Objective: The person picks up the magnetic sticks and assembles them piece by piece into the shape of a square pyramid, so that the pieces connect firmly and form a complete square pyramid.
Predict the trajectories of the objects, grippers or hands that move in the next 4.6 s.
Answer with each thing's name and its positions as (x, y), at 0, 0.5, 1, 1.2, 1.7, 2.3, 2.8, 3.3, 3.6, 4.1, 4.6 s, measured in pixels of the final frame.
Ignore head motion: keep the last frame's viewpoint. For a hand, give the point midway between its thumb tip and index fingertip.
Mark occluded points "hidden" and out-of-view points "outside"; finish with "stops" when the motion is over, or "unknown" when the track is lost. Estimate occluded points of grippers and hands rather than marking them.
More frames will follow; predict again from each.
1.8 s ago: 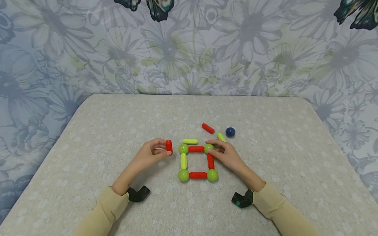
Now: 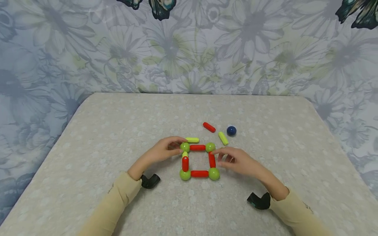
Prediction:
square frame of magnetic sticks and green balls: (199, 161) (198, 169) (199, 165) (200, 162) stops
red magnetic stick: (185, 164) (188, 177) (208, 174) (210, 171) stops
yellow-green magnetic stick: (192, 140) (192, 140) (192, 140) (192, 140) (192, 140) (192, 139) (184, 136) (186, 163) (188, 166) stops
left hand: (180, 146) (179, 160) (180, 178) (183, 176) (181, 139) (188, 140) (181, 136) (183, 163) (185, 167) (180, 144) (185, 150)
right hand: (209, 159) (208, 179) (207, 152) (206, 148) (205, 147) (205, 146) (206, 147) (205, 146) (205, 147) (206, 146) (212, 166)

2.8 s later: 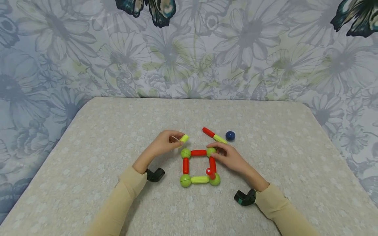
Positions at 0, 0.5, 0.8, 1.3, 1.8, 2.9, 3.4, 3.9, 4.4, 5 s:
square frame of magnetic sticks and green balls: (200, 167) (200, 167) (200, 167) (200, 167) (200, 166) (192, 160) (192, 160) (192, 160) (192, 160) (194, 162)
red magnetic stick: (211, 174) (211, 174) (211, 174) (211, 174) (211, 174) (206, 146) stops
yellow-green magnetic stick: (182, 140) (185, 168) (186, 171) (186, 171) (186, 171) (201, 167) (201, 166) (201, 166) (201, 167) (205, 169)
left hand: (180, 140) (182, 167) (183, 171) (179, 148) (183, 154) (173, 171) (170, 143) (175, 145) stops
right hand: (205, 151) (204, 151) (204, 151) (204, 151) (211, 171) (199, 150) (212, 139) (209, 139) (211, 139) (210, 132)

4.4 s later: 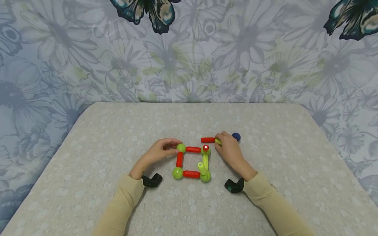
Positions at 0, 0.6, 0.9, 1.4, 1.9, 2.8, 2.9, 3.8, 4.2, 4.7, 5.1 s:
square frame of magnetic sticks and green balls: (193, 162) (194, 164) (194, 164) (194, 164) (194, 164) (194, 164) (194, 166) (205, 168) stops
red magnetic stick: (206, 148) (207, 149) (207, 149) (207, 149) (207, 149) (207, 149) (207, 150) (197, 149) stops
yellow-green magnetic stick: (202, 168) (205, 170) (205, 170) (205, 170) (205, 170) (205, 170) (206, 172) (218, 152) stops
yellow-green magnetic stick: (219, 141) (219, 141) (220, 140) (199, 149) (180, 169) (181, 171) (181, 171) (219, 175) stops
red magnetic stick: (208, 140) (207, 140) (207, 140) (207, 140) (207, 140) (207, 140) (207, 140) (207, 140) (207, 140) (208, 141) (193, 130)
left hand: (176, 147) (175, 148) (175, 149) (177, 150) (177, 150) (176, 151) (177, 151) (184, 177) (187, 137) (203, 140) (189, 132)
right hand: (210, 141) (210, 134) (212, 131) (194, 143) (172, 168) (204, 164) (203, 171) (212, 154) stops

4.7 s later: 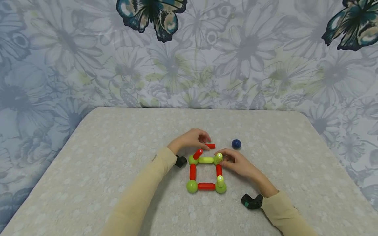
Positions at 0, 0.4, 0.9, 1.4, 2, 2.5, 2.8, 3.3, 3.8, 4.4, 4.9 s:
yellow-green magnetic stick: (219, 157) (219, 157) (219, 157) (219, 157) (219, 157) (219, 157) (219, 157) (219, 157) (219, 157) (214, 162) (212, 163)
yellow-green magnetic stick: (220, 181) (220, 181) (220, 181) (220, 181) (220, 181) (213, 175) stops
red magnetic stick: (209, 146) (194, 135) (186, 161) (196, 174) stops
left hand: (204, 145) (190, 137) (184, 161) (194, 176) (193, 175) (193, 175) (198, 174) (197, 171) (187, 152) (194, 161) (194, 162)
right hand: (212, 158) (212, 159) (212, 158) (212, 158) (223, 159) (207, 178) (206, 176) (204, 174) unknown

